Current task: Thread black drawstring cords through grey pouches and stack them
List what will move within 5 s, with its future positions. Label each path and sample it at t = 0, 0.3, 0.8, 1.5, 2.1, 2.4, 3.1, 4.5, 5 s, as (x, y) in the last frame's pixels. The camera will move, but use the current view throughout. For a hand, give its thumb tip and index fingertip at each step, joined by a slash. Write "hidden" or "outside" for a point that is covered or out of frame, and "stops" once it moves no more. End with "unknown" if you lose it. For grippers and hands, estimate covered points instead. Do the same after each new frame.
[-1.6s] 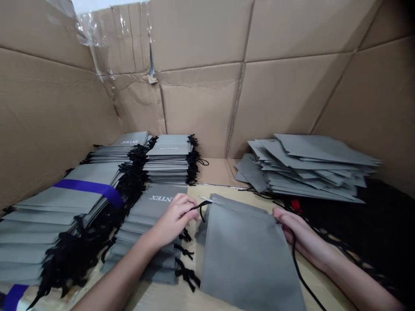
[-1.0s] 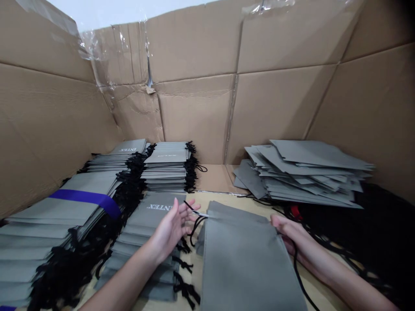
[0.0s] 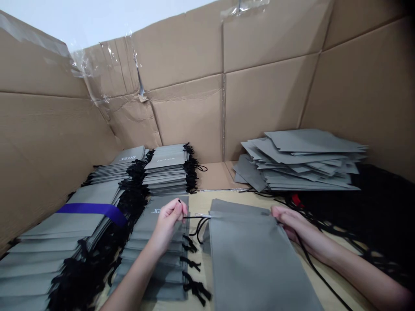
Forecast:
grey fabric pouch: (258, 263) (261, 268) (259, 267) (258, 265) (258, 264) (252, 272) (267, 289) (280, 283) (273, 282)
black drawstring cord: (306, 256) (309, 260) (310, 262) (311, 262) (315, 260) (314, 268) (308, 266) (307, 229) (302, 230)
thin metal threading needle: (206, 217) (208, 219) (209, 217) (205, 218) (209, 206) (200, 214) hidden hidden hidden
left hand: (185, 203)/(188, 215) (173, 200)/(176, 211) (199, 216)/(198, 216) (197, 217)/(197, 210) (178, 203)/(180, 205) (194, 211)/(198, 203) (221, 246)/(218, 258) (222, 239)/(208, 257) (222, 240)/(207, 253)

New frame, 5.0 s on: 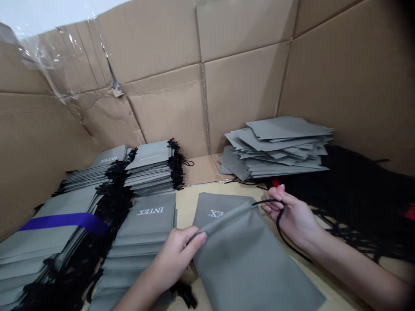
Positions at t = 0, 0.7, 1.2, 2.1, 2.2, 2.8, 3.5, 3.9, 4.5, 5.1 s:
grey fabric pouch: (254, 268) (256, 267) (262, 277) (280, 297) (279, 299) (257, 286) (232, 288) (208, 289) (210, 281) (213, 289)
black drawstring cord: (280, 213) (267, 205) (273, 207) (270, 214) (270, 215) (271, 223) (238, 206) (230, 208) (227, 206) (234, 215)
thin metal threading needle: hidden hidden hidden hidden hidden (272, 197) (277, 185) (279, 176) (233, 194) (229, 193)
left hand: (205, 234)/(192, 249) (207, 232)/(191, 250) (207, 235)/(192, 254) (209, 262)/(198, 272) (209, 262)/(197, 271) (191, 243)/(179, 255) (174, 241)/(160, 251) (162, 240)/(147, 249) (165, 229)/(156, 242) (170, 234)/(160, 246)
right hand: (272, 184)/(282, 198) (285, 182)/(300, 186) (293, 171)/(306, 186) (274, 178)/(283, 190) (273, 179)/(282, 191) (300, 171)/(315, 182) (332, 166)/(354, 173) (359, 164)/(385, 173) (267, 187)/(268, 185) (247, 221)/(253, 228)

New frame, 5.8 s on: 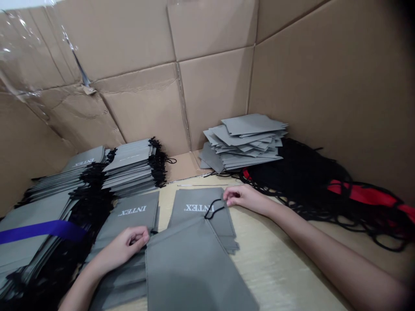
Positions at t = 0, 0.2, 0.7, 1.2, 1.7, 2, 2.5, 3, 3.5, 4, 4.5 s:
grey fabric pouch: (193, 273) (193, 274) (192, 274) (192, 274) (190, 275) (189, 275) (189, 270) (189, 270) (193, 267) (191, 267) (184, 250)
left hand: (152, 234)/(141, 245) (152, 234)/(141, 245) (151, 235)/(140, 246) (150, 236)/(138, 247) (151, 234)/(139, 246) (150, 234)/(139, 247) (145, 233)/(132, 244) (144, 235)/(131, 246) (149, 237)/(137, 246) (148, 237)/(136, 245) (147, 229)/(136, 233)
right hand: (227, 200)/(226, 201) (225, 196)/(219, 195) (226, 204)/(227, 207) (227, 202)/(229, 205) (223, 197)/(222, 201) (221, 208)/(223, 209) (230, 199)/(231, 201) (225, 197)/(221, 200) (229, 202)/(219, 204) (234, 205)/(222, 208) (231, 198)/(220, 201)

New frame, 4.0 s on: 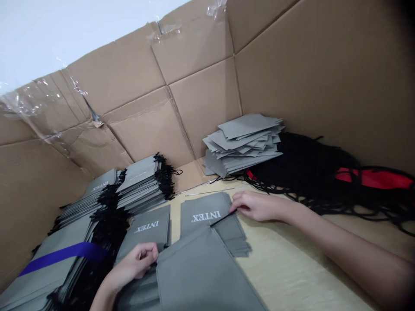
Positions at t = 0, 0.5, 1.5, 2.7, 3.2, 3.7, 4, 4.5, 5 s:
grey fabric pouch: (204, 279) (195, 261) (207, 247) (198, 242) (193, 252) (197, 254) (200, 253) stops
black drawstring cord: (223, 218) (220, 214) (226, 207) (223, 208) (219, 205) (221, 208) (221, 204) (222, 201) (219, 208)
left hand: (160, 251)/(151, 261) (159, 244)/(150, 249) (221, 213)/(217, 222) (214, 213)/(208, 222) (212, 212)/(210, 222) (217, 212)/(211, 224) (216, 209)/(209, 221) (216, 209)/(214, 222) (216, 208)/(218, 218)
right hand: (240, 210)/(229, 214) (234, 203)/(225, 207) (236, 196)/(229, 205) (229, 198)/(231, 208) (225, 197)/(235, 207) (225, 194)/(230, 206) (226, 191)/(233, 203) (229, 187)/(237, 199) (222, 204)/(235, 215)

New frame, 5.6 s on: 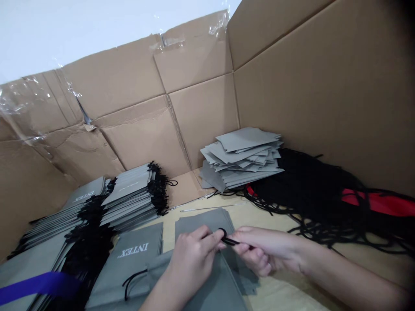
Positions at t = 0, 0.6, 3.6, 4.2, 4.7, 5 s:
grey fabric pouch: (214, 292) (213, 289) hidden hidden (212, 284) (225, 282)
black drawstring cord: (227, 238) (221, 228) (232, 262) (231, 266) (224, 255) (218, 239)
left hand: (220, 242)/(226, 239) (219, 231)/(217, 247) (229, 271)/(227, 264) (232, 277)/(231, 264) (232, 267)/(220, 256) (223, 242)/(209, 238)
right hand: (225, 237)/(245, 249) (218, 235)/(217, 235) unknown

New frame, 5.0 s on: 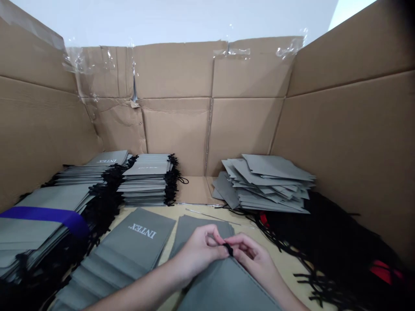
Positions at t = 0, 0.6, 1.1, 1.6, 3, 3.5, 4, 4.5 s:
grey fabric pouch: (226, 289) (215, 294) (215, 296) (218, 296) outside outside outside outside
left hand: (238, 253)/(220, 244) (233, 262)/(223, 251) (235, 262)/(223, 250) (232, 260)/(224, 250) (229, 250)/(228, 250) (230, 250)/(223, 245) (222, 250)/(218, 247) (223, 251)/(218, 251)
right hand: (229, 246)/(225, 245) (235, 257)/(232, 254) (233, 251)/(234, 253) (234, 251)/(234, 254) (233, 246)/(229, 249) (237, 247)/(231, 245) (226, 249)/(227, 251) (227, 244)/(224, 241)

